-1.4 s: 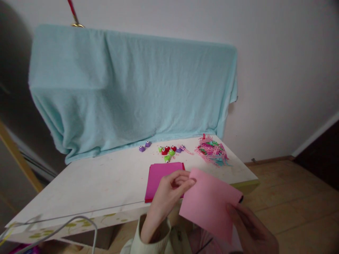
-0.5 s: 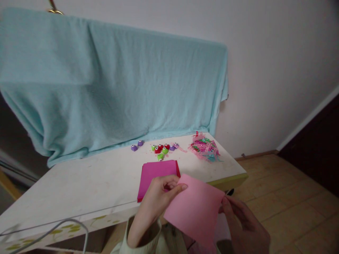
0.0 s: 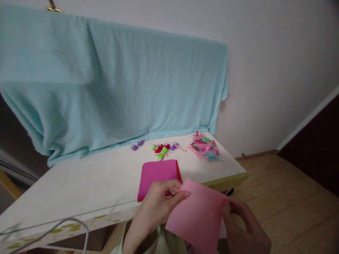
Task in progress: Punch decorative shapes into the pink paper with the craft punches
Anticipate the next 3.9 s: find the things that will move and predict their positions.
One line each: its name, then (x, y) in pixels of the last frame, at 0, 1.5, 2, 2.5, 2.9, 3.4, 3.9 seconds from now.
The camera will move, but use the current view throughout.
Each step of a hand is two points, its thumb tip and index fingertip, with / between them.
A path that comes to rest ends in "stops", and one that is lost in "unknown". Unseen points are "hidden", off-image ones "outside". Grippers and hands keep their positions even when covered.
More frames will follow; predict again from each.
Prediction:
light pink paper sheet: (197, 214) (163, 184) (178, 203) (194, 217) (193, 217) stops
left hand: (188, 192)/(184, 200) (148, 174)/(148, 175) (163, 182)/(160, 190) (178, 189)/(172, 201) (177, 190)/(170, 203) stops

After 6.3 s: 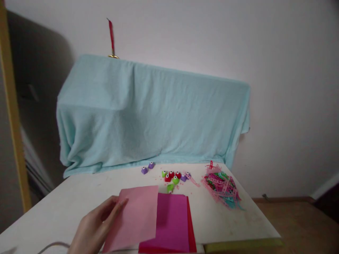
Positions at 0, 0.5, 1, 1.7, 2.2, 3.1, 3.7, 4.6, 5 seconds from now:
light pink paper sheet: (134, 217) (142, 217) (119, 226) (144, 212) (144, 209) (162, 192) (160, 194) (158, 198) (157, 198)
green craft punch: (164, 174) (164, 174) (164, 174) (164, 174) (163, 173) (176, 168) (174, 171) (168, 176) (167, 177)
left hand: (127, 201)/(126, 206) (134, 204)/(131, 197) (160, 193)/(167, 182) (151, 204)/(147, 194) (149, 200)/(149, 193) (162, 175)/(161, 179) (160, 177)/(161, 180) (163, 176)/(160, 184) (163, 177)/(161, 185)

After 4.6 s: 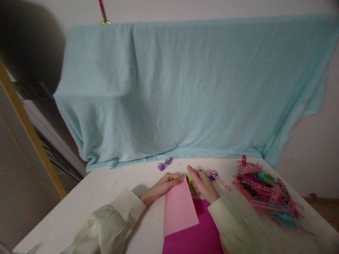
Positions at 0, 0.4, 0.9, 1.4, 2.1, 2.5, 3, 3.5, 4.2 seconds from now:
light pink paper sheet: (180, 207) (178, 208) (178, 210) (176, 210) (176, 210) (175, 210) (174, 207) (173, 216) (176, 211)
green craft punch: (191, 179) (189, 180) (187, 183) (186, 184) (186, 184) (186, 184) (189, 179) (186, 183) (186, 182)
left hand: (184, 179)/(181, 189) (184, 181)/(183, 190) (184, 182)/(185, 190) (183, 185)/(182, 193) (183, 185)/(179, 192) (183, 183)/(184, 190) (181, 178)/(183, 184) (188, 187)/(189, 185) (183, 176)/(188, 176)
right hand: (189, 168)/(190, 183) (188, 169)/(191, 185) (185, 171)/(191, 187) (182, 172)/(187, 188) (182, 174)/(187, 187) (181, 174)/(184, 185) (181, 176)/(185, 186) (178, 182)/(176, 186) (185, 172)/(186, 183)

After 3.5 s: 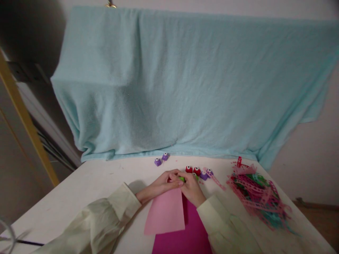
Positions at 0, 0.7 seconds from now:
left hand: (184, 183)/(184, 181) (179, 172)/(184, 172)
right hand: (174, 177)/(172, 182) (182, 168)/(181, 179)

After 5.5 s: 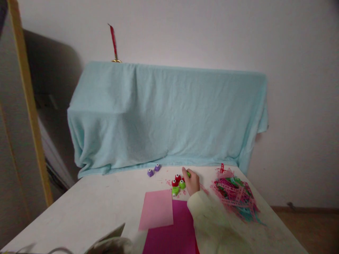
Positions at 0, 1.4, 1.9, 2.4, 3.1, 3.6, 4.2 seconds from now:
light pink paper sheet: (157, 208) (157, 208) (157, 208) (156, 211) (157, 215) stops
green craft punch: (189, 174) (188, 174) (184, 174) (181, 173) (191, 167) (188, 171) (188, 175)

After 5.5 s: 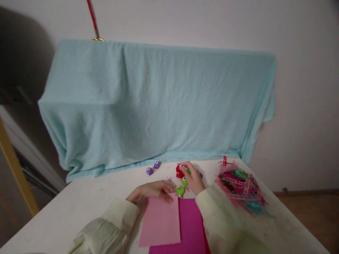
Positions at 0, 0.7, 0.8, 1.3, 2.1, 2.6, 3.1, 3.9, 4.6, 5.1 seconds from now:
light pink paper sheet: (161, 219) (165, 200) (166, 200) (166, 201) (164, 195) (163, 200) (165, 201) (165, 200) stops
red craft punch: (181, 169) (180, 172) (179, 173) (177, 174) (175, 176) (174, 179) (175, 178) (174, 177) stops
left hand: (172, 204)/(171, 201) (171, 173)/(169, 181) (171, 173)/(169, 182) (171, 174)/(167, 182) (170, 171)/(166, 179) (171, 175)/(168, 182) (171, 176)/(169, 182) stops
right hand: (183, 168)/(180, 166) (182, 168)/(179, 167) (181, 170)/(179, 169) (178, 172)/(177, 172) (176, 180)/(174, 174) (176, 185)/(174, 176) (174, 187)/(173, 177) (174, 184)/(174, 176) (174, 180)/(172, 176) (174, 179)/(173, 177)

